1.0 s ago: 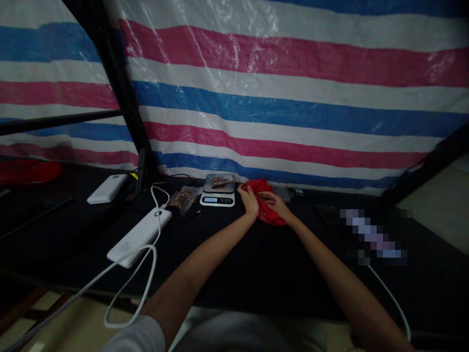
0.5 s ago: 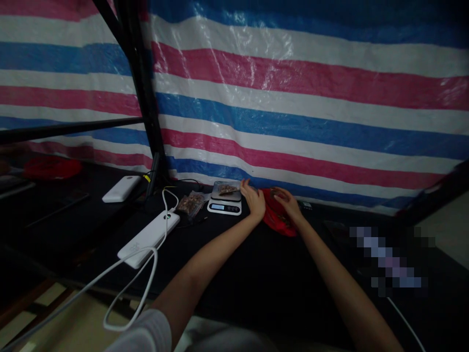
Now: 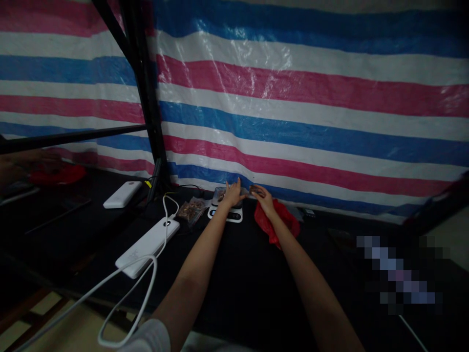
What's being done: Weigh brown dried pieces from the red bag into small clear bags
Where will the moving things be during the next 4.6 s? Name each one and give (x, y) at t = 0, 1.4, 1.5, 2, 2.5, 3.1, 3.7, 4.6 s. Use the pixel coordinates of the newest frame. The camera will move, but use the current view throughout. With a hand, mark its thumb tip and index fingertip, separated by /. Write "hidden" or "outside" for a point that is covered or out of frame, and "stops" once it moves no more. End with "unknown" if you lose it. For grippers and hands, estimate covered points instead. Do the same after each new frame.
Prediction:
small clear plastic scoop cup: (254, 191) (252, 187) (252, 188) (261, 186) (289, 214) (281, 219) (300, 214) (316, 229)
left hand: (247, 195)/(240, 178) (253, 195)/(252, 192) (252, 195)/(252, 192) (247, 191)/(248, 185) (249, 196)/(247, 183) (264, 214)/(261, 215) (264, 215)/(261, 216) (252, 201)/(251, 201)
right hand: (253, 192)/(255, 185) (254, 188)/(248, 182) (253, 186)/(247, 183) (259, 188)/(252, 180) (284, 214)/(282, 203) (276, 222)/(275, 211) (293, 214)/(299, 206) (316, 232)/(314, 222)

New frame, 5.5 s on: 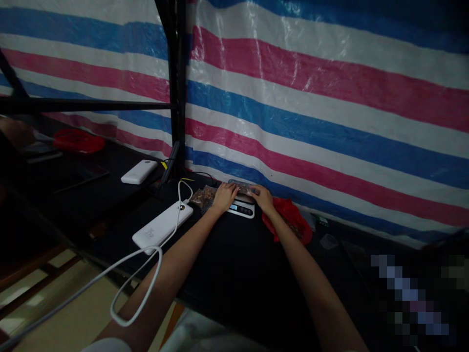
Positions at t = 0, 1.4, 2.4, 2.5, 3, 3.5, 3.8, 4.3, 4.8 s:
left hand: (239, 189)/(238, 187) (241, 191)/(239, 187) (240, 191)/(240, 188) (241, 191)/(240, 188) (217, 176)/(223, 177) (218, 177)/(223, 181) (218, 177)/(223, 181) (218, 177)/(223, 182) (243, 187)/(244, 186)
right hand: (250, 192)/(248, 188) (249, 195)/(247, 193) (252, 196)/(248, 197) (252, 196)/(249, 197) (262, 201)/(259, 200) (264, 200)/(259, 199) (275, 198)/(269, 200) (274, 200)/(268, 201) (269, 199)/(262, 199)

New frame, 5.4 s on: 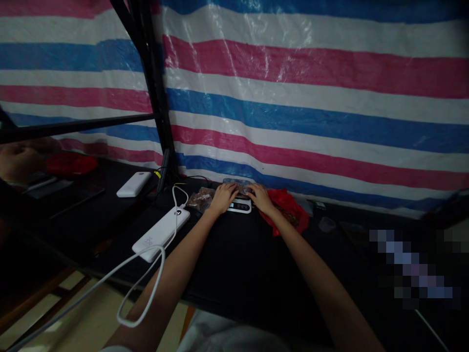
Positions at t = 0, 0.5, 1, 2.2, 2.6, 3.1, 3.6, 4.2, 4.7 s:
left hand: (238, 192)/(238, 186) (235, 192)/(238, 186) (235, 192)/(238, 186) (214, 182)/(217, 181) (214, 182)/(216, 181) (215, 182)/(217, 182) (235, 190)/(238, 189) stops
right hand: (247, 192)/(245, 189) (247, 193)/(245, 192) (248, 194)/(246, 194) (258, 192)/(256, 193) (259, 192)/(256, 192) (257, 190)/(254, 191) (247, 191)/(247, 187) (245, 194)/(244, 191) (244, 194)/(243, 192)

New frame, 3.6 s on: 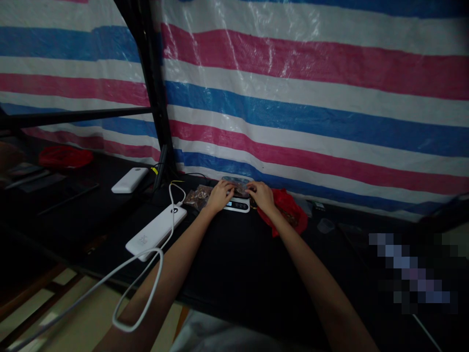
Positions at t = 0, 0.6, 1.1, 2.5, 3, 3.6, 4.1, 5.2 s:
left hand: (233, 189)/(237, 188) (235, 191)/(237, 190) (234, 191)/(237, 190) (222, 180)/(226, 180) (211, 178)/(215, 180) (212, 179)/(216, 180) (213, 179)/(216, 181) (223, 182)/(225, 179)
right hand: (246, 191)/(245, 187) (244, 193)/(242, 190) (243, 193)/(242, 191) (255, 197)/(252, 196) (257, 191)/(253, 192) (255, 191)/(252, 192) (253, 192)/(252, 192) (247, 192)/(246, 192)

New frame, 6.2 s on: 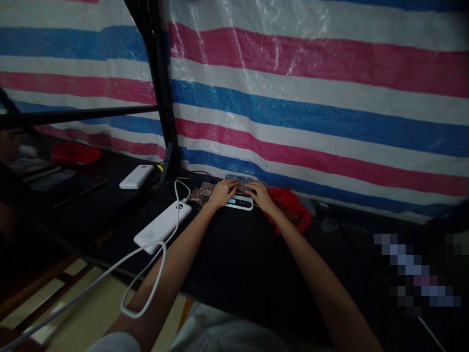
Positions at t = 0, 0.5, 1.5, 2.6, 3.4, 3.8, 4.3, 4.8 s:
left hand: (237, 188)/(240, 184) (236, 188)/(240, 184) (235, 188)/(240, 184) (233, 183)/(235, 183) (225, 178)/(228, 180) (225, 178)/(228, 180) (225, 178)/(228, 180) (238, 186)/(241, 185)
right hand: (247, 191)/(243, 187) (246, 192)/(244, 191) (250, 192)/(248, 193) (255, 192)/(253, 192) (256, 190)/(252, 189) (256, 190)/(252, 189) (256, 190)/(252, 189) (252, 189)/(246, 187)

